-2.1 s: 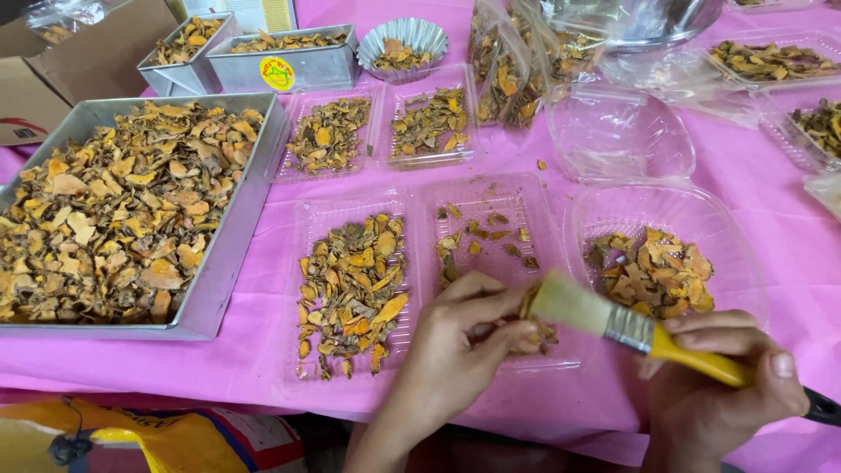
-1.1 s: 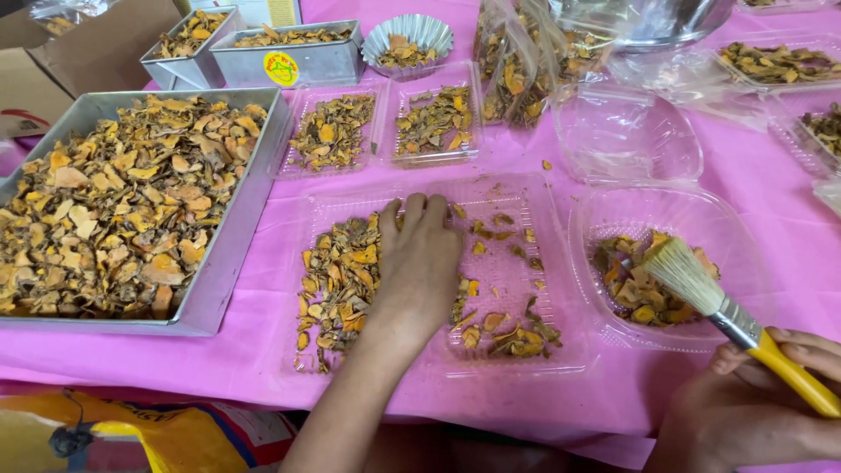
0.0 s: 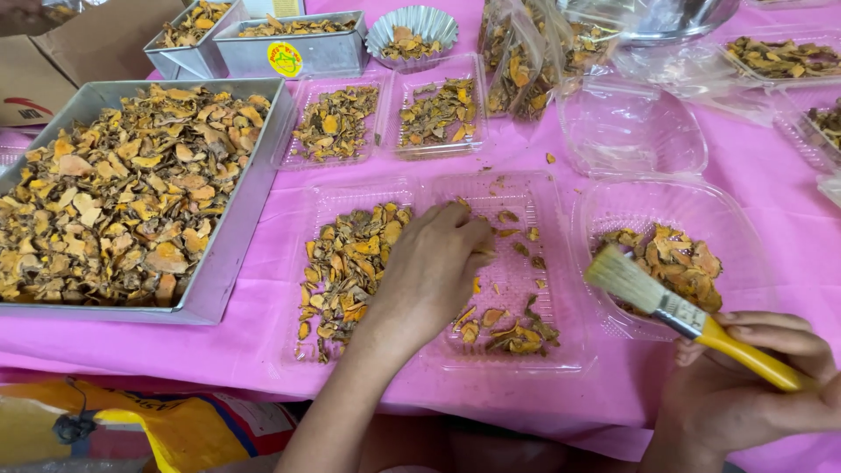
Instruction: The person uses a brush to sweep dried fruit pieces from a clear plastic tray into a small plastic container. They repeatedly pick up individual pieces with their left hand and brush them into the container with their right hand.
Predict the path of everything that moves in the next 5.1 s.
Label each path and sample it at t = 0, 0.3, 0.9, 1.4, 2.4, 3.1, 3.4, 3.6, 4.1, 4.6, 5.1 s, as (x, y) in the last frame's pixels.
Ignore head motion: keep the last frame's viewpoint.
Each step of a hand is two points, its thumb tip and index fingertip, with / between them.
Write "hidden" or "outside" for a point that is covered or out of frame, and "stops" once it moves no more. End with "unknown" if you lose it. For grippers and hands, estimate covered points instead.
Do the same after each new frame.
yellow-handled paintbrush: (710, 332) (670, 343) (671, 354) (642, 350) (675, 322) (789, 330) (750, 326) (737, 323) (681, 340) (685, 342) (691, 352)
dried yellow-brown slice: (488, 251) (553, 265) (555, 262) (539, 260) (549, 266) hidden hidden hidden hidden hidden hidden
dried yellow-brown slice: hidden hidden hidden hidden hidden hidden hidden hidden (543, 284) (545, 287) (557, 295)
left hand: (470, 259)/(481, 256) (551, 275)/(552, 265) (551, 273)/(546, 257) (536, 268)/(536, 258) (544, 272)/(544, 264) (599, 279)/(632, 273) (534, 342)/(547, 337) (526, 334)/(532, 335) (541, 293)/(544, 276) (528, 288)/(541, 271) (539, 308)/(553, 286)
right hand: outside/(747, 349) (819, 387)/(701, 353) (818, 394)/(709, 360) (770, 375)/(681, 354) (787, 353)/(694, 340) (836, 388)/(795, 318) (827, 378)/(776, 333) outside/(763, 332) (828, 405)/(709, 355) (821, 395)/(704, 365) (832, 390)/(757, 364)

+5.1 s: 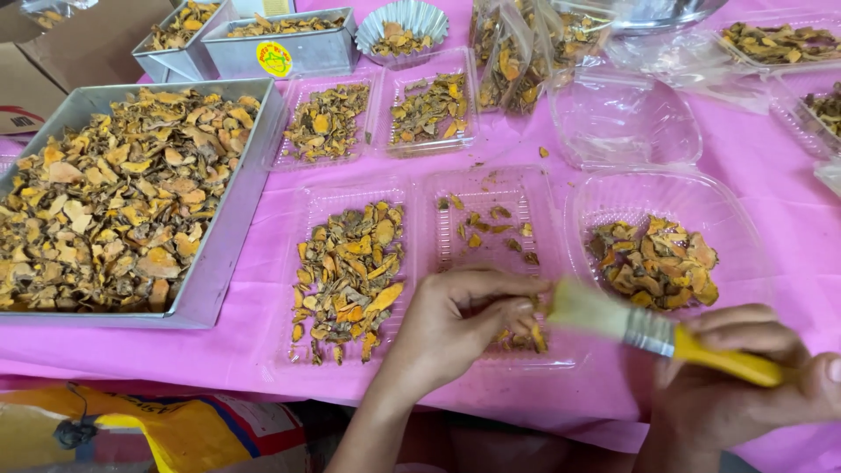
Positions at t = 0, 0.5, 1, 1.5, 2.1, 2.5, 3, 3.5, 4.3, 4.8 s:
yellow-handled paintbrush: (683, 344) (774, 357) (757, 354) (733, 354) (642, 349) (668, 333) (701, 355) (783, 343) (677, 356) (673, 370)
dried yellow-brown slice: (547, 290) (582, 258) hidden hidden hidden hidden hidden hidden hidden hidden
dried yellow-brown slice: hidden hidden hidden hidden (525, 279) (539, 302) (547, 307) hidden hidden hidden
left hand: (528, 304)/(542, 281) (575, 265)/(583, 240) (521, 317)/(528, 301) (496, 313)/(517, 304) (521, 286)/(517, 264) (528, 307)/(519, 278) (537, 302)/(534, 270) (553, 254)/(569, 258) (540, 300)/(545, 288) (539, 299)/(537, 290)
right hand: (825, 381)/(750, 356) outside/(796, 391) (762, 343)/(791, 377) (835, 382)/(770, 376) (768, 392)/(707, 361) (786, 352)/(700, 340) (821, 357)/(756, 370) outside/(804, 347) (809, 392)/(768, 380) (812, 392)/(768, 389)

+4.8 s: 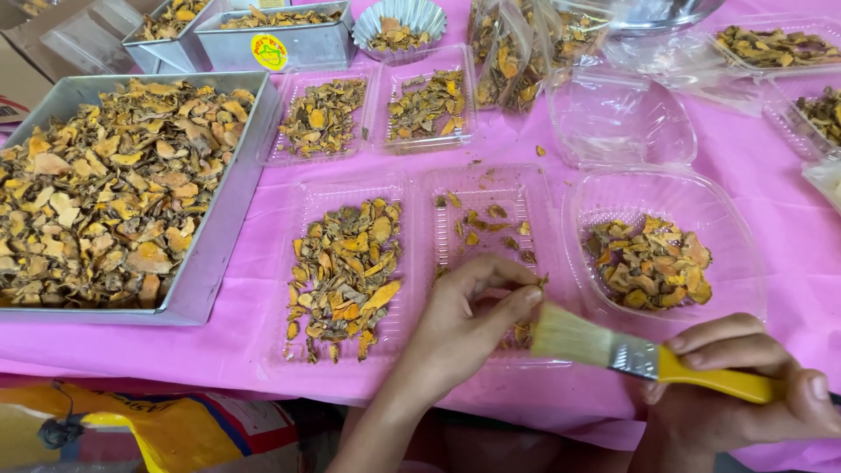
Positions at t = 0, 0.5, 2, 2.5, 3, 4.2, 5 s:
yellow-handled paintbrush: (668, 365) (653, 355) (672, 351) (664, 351) (634, 360) (656, 358) (630, 377)
left hand: (537, 295)/(535, 286) (546, 283)/(549, 277) (525, 324)/(520, 316) (530, 298)/(539, 294) (518, 290)/(538, 273) (516, 298)/(534, 285) (523, 314)/(531, 285)
right hand: (802, 386)/(760, 383) (805, 427)/(722, 382) (807, 398)/(726, 375) (789, 399)/(727, 375) (704, 402)/(715, 398) (769, 400)/(740, 387) (737, 404)/(729, 392)

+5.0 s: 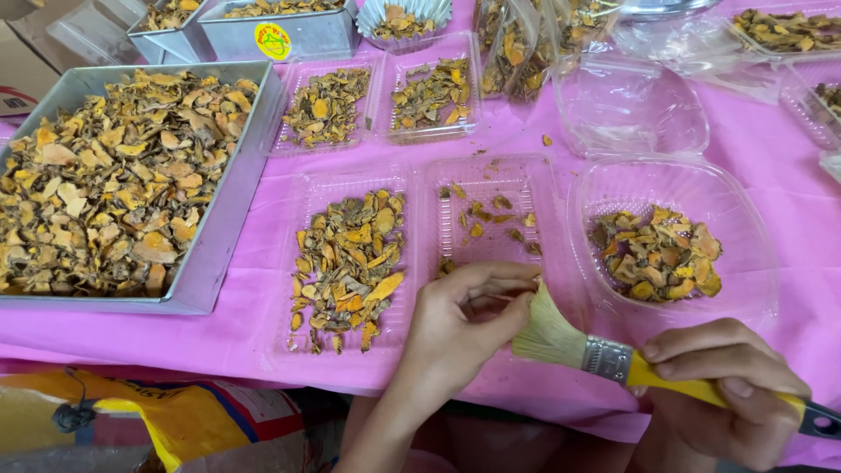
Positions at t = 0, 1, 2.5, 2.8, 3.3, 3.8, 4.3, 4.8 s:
yellow-handled paintbrush: (639, 369) (692, 356) (645, 378) (661, 368) (701, 352) (680, 333) (655, 367) (652, 386)
dried orange slice: hidden hidden (552, 301) (572, 276) hidden hidden hidden hidden
left hand: (530, 305)/(538, 276) (483, 265)/(496, 273) (541, 303)/(545, 290) (572, 282)/(574, 271) (519, 230)/(527, 226) (499, 276)/(501, 280) (533, 292)/(544, 287) (680, 226)/(690, 236)
right hand: (749, 397)/(740, 385) (799, 385)/(787, 382) (678, 375)/(731, 368) (755, 390)/(748, 386) (802, 389)/(782, 381) (791, 378)/(741, 366) (686, 369)/(733, 376) (750, 403)/(690, 391)

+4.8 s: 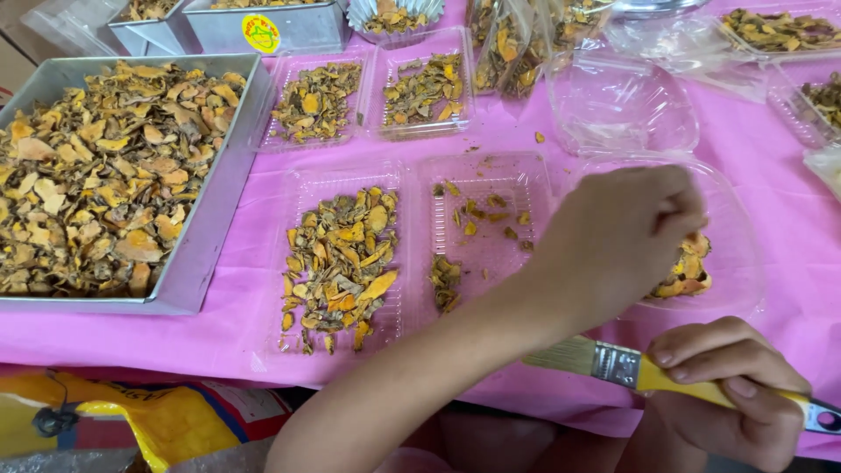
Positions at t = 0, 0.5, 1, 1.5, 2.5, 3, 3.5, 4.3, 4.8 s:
yellow-handled paintbrush: (648, 373) (656, 362) (648, 358) (650, 346) (656, 301) (651, 308) (748, 305) (737, 314) (667, 318)
dried yellow-brown slice: hidden hidden hidden (528, 285) (522, 282) (530, 260) (559, 227) hidden hidden
dried yellow-brown slice: hidden hidden hidden hidden hidden hidden hidden (474, 267) (506, 269)
left hand: (678, 215)/(687, 225) (429, 294)/(464, 273) (454, 274)/(469, 276) (524, 290)/(535, 273) (517, 282)/(524, 266) (513, 289)/(531, 275) (537, 256)/(561, 246) (436, 303)/(458, 294) (505, 267)/(510, 259)
right hand: (743, 387)/(685, 376) (688, 370)/(715, 373) (738, 379)/(687, 365) (744, 368)/(696, 356) (747, 342)/(693, 327) (742, 338)/(690, 324) outside/(777, 326) (822, 360)/(772, 334) (769, 370)/(698, 342)

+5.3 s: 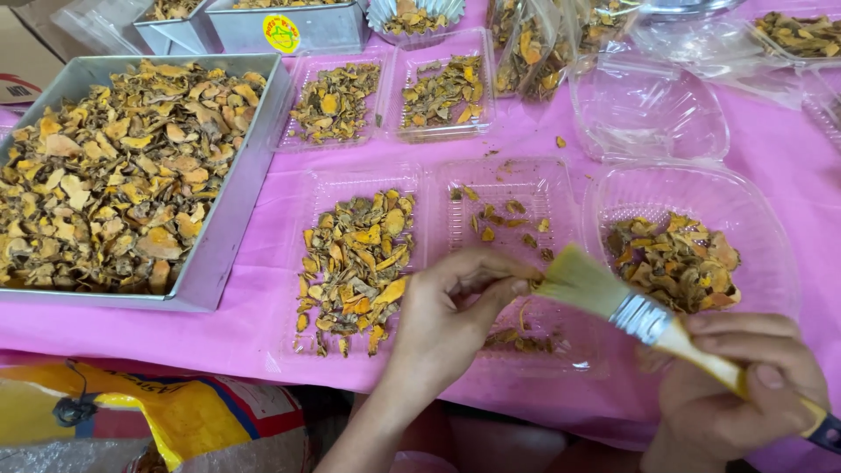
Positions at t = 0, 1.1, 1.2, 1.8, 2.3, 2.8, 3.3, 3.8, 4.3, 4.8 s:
yellow-handled paintbrush: (673, 336) (671, 368) (664, 362) (655, 348) (682, 339) (660, 372) (690, 341) (756, 346) (833, 312) (771, 317)
dried yellow-brown slice: hidden (492, 290) (494, 293) (524, 303) (528, 295) (536, 293) (560, 293) (568, 291) hidden hidden
left hand: (526, 284)/(529, 276) (478, 289)/(478, 288) (473, 281)/(476, 291) (520, 301)/(522, 286) (529, 293)/(528, 283) (529, 298)/(533, 279) (549, 304)/(557, 285) (563, 291)/(570, 278) (610, 220)/(633, 214) (497, 296)/(497, 299)
right hand: (760, 373)/(700, 360) (779, 399)/(746, 390) (774, 390)/(720, 384) (745, 369)/(679, 355) (750, 365)/(686, 350) (755, 361)/(700, 357) (775, 358)/(714, 357) outside/(796, 362) outside (770, 296)/(799, 319)

